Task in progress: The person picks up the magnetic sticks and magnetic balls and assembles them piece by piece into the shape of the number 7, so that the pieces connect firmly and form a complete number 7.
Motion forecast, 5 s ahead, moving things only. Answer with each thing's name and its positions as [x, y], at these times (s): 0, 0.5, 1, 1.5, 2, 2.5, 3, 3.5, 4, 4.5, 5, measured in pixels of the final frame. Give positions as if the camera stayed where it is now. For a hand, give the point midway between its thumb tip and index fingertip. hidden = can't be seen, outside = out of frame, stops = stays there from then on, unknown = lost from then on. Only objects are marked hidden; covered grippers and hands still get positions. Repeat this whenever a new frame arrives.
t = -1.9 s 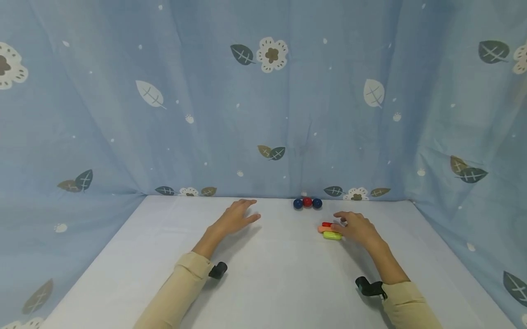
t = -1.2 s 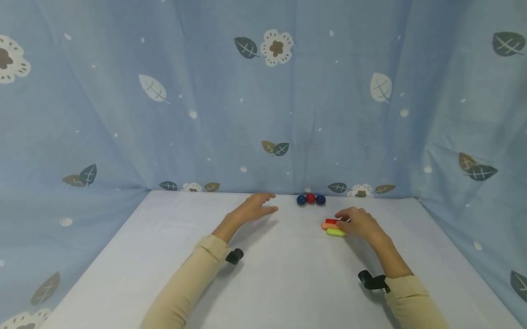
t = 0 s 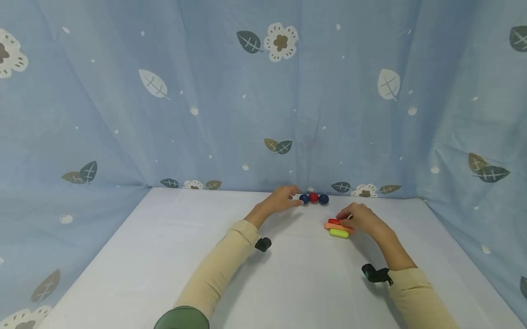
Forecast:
blue magnetic ball: [304, 199] [304, 199] [305, 198] [305, 197] [305, 197] [303, 198] [299, 200] [298, 203] [291, 207] [283, 212] [280, 217]
red magnetic stick: [335, 221] [336, 221] [336, 221] [336, 219] [335, 218] [333, 217] [332, 218] [330, 222] [327, 224] [323, 227] [318, 228]
left hand: [301, 199] [305, 197] [308, 197] [308, 198] [307, 199] [306, 199] [302, 200] [300, 204] [293, 210] [286, 214] [282, 220]
right hand: [339, 224] [339, 224] [339, 225] [340, 223] [339, 222] [337, 222] [336, 223] [334, 226] [330, 229] [327, 232] [321, 233]

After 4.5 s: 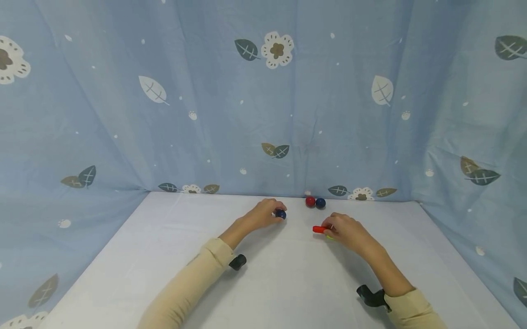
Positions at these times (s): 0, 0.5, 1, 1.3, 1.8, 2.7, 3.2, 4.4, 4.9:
blue magnetic ball: [281, 215] [278, 220] [273, 226] [270, 228] [265, 229] [257, 229] [257, 229] [263, 230] [265, 230]
red magnetic stick: [320, 229] [315, 231] [311, 234] [309, 235] [305, 235] [295, 235] [288, 235] [279, 231] [278, 231]
left hand: [283, 217] [280, 223] [275, 228] [272, 230] [266, 232] [258, 232] [258, 231] [263, 232] [265, 232]
right hand: [324, 235] [318, 236] [315, 238] [313, 240] [308, 239] [296, 239] [290, 238] [279, 234] [278, 233]

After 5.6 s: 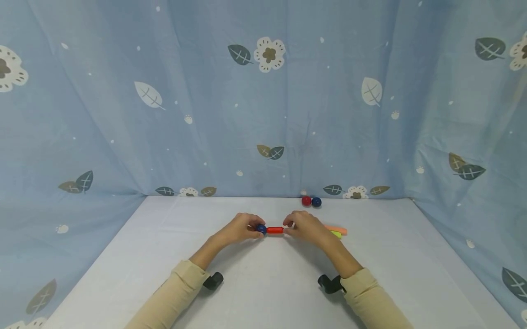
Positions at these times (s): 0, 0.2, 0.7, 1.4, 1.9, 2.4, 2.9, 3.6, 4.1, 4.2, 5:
right hand: [282, 232] [287, 230] [299, 223] [310, 221] [314, 219] [318, 218] [320, 210] [317, 206] stops

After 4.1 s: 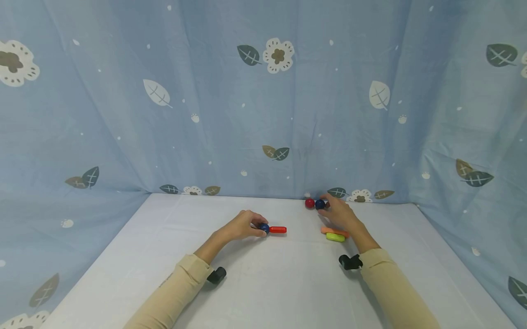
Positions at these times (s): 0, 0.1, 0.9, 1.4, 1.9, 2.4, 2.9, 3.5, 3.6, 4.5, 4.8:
blue magnetic ball: [319, 205] [320, 205] [321, 205] [321, 205] [323, 205] [322, 207] [318, 208] [312, 213] [311, 214] [309, 221] [307, 226]
right hand: [319, 206] [319, 206] [320, 207] [321, 208] [322, 208] [322, 209] [319, 211] [312, 217] [311, 218] [309, 226] [306, 230]

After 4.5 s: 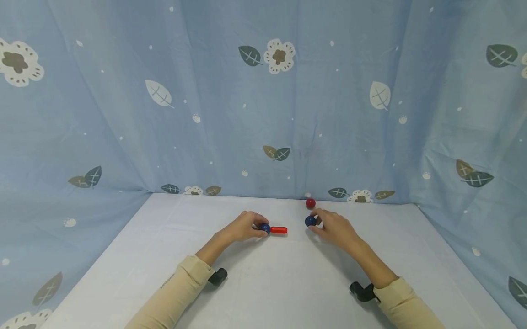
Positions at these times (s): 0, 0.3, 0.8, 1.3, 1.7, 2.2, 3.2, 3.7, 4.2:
blue magnetic ball: [310, 221] [307, 226] [304, 229] [301, 233] [298, 234] [297, 233] stops
right hand: [310, 225] [307, 229] [303, 233] [300, 237] [298, 239] [295, 238] [293, 236] stops

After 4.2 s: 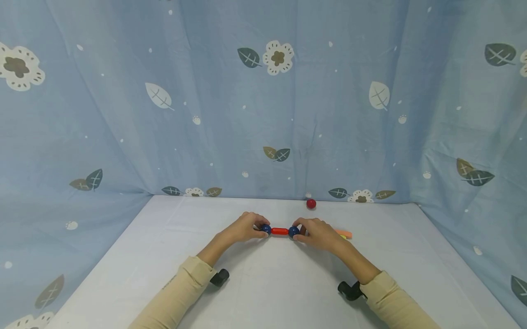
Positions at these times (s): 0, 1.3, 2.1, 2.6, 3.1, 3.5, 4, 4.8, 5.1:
long orange magnetic stick: [343, 233] [343, 233] [343, 233] [335, 232] [335, 231] [336, 230] [335, 229] [335, 226] [333, 225]
right hand: [292, 236] [314, 227] [331, 235] [331, 235] [332, 234] [332, 232] [332, 231] stops

